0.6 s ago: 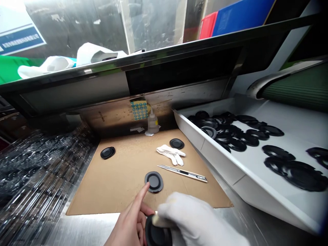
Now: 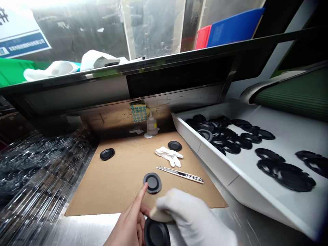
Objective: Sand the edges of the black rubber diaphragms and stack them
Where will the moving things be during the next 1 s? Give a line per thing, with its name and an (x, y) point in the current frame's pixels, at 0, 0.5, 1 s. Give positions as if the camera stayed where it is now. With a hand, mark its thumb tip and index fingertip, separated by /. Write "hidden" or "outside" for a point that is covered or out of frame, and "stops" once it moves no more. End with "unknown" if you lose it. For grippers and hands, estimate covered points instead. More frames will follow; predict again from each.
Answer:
left hand: (152, 245)/(145, 186) outside/(148, 188) outside/(145, 187)

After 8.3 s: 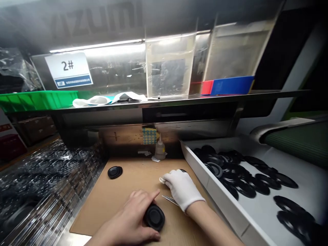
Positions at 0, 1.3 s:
black rubber diaphragm: (154, 217) (147, 204)
silver utility knife: (172, 200) (160, 198)
left hand: (156, 242)/(158, 192) (146, 218)/(145, 179)
right hand: (162, 182)/(164, 184) (164, 197)/(160, 200)

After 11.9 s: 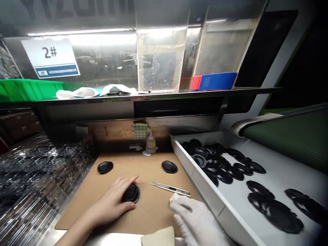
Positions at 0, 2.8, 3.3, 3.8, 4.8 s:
black rubber diaphragm: (130, 193) (132, 206) (137, 209) (133, 190) (148, 232)
beige sanding sponge: (158, 238) (158, 238) (158, 238) (161, 199) (152, 206)
loose white glove: (176, 199) hidden (174, 177) stops
left hand: (131, 205)/(138, 175) (134, 214)/(136, 181) (135, 229)/(146, 189) (134, 202)/(136, 176) outside/(143, 195)

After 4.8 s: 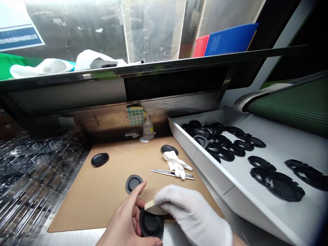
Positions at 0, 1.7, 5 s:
black rubber diaphragm: (151, 223) (153, 229) (152, 222)
beige sanding sponge: (156, 207) (162, 218) hidden
left hand: (156, 244)/(143, 185) outside/(141, 183) (149, 240)/(152, 188)
right hand: (161, 202)/(156, 208) (158, 233)/(157, 228) unknown

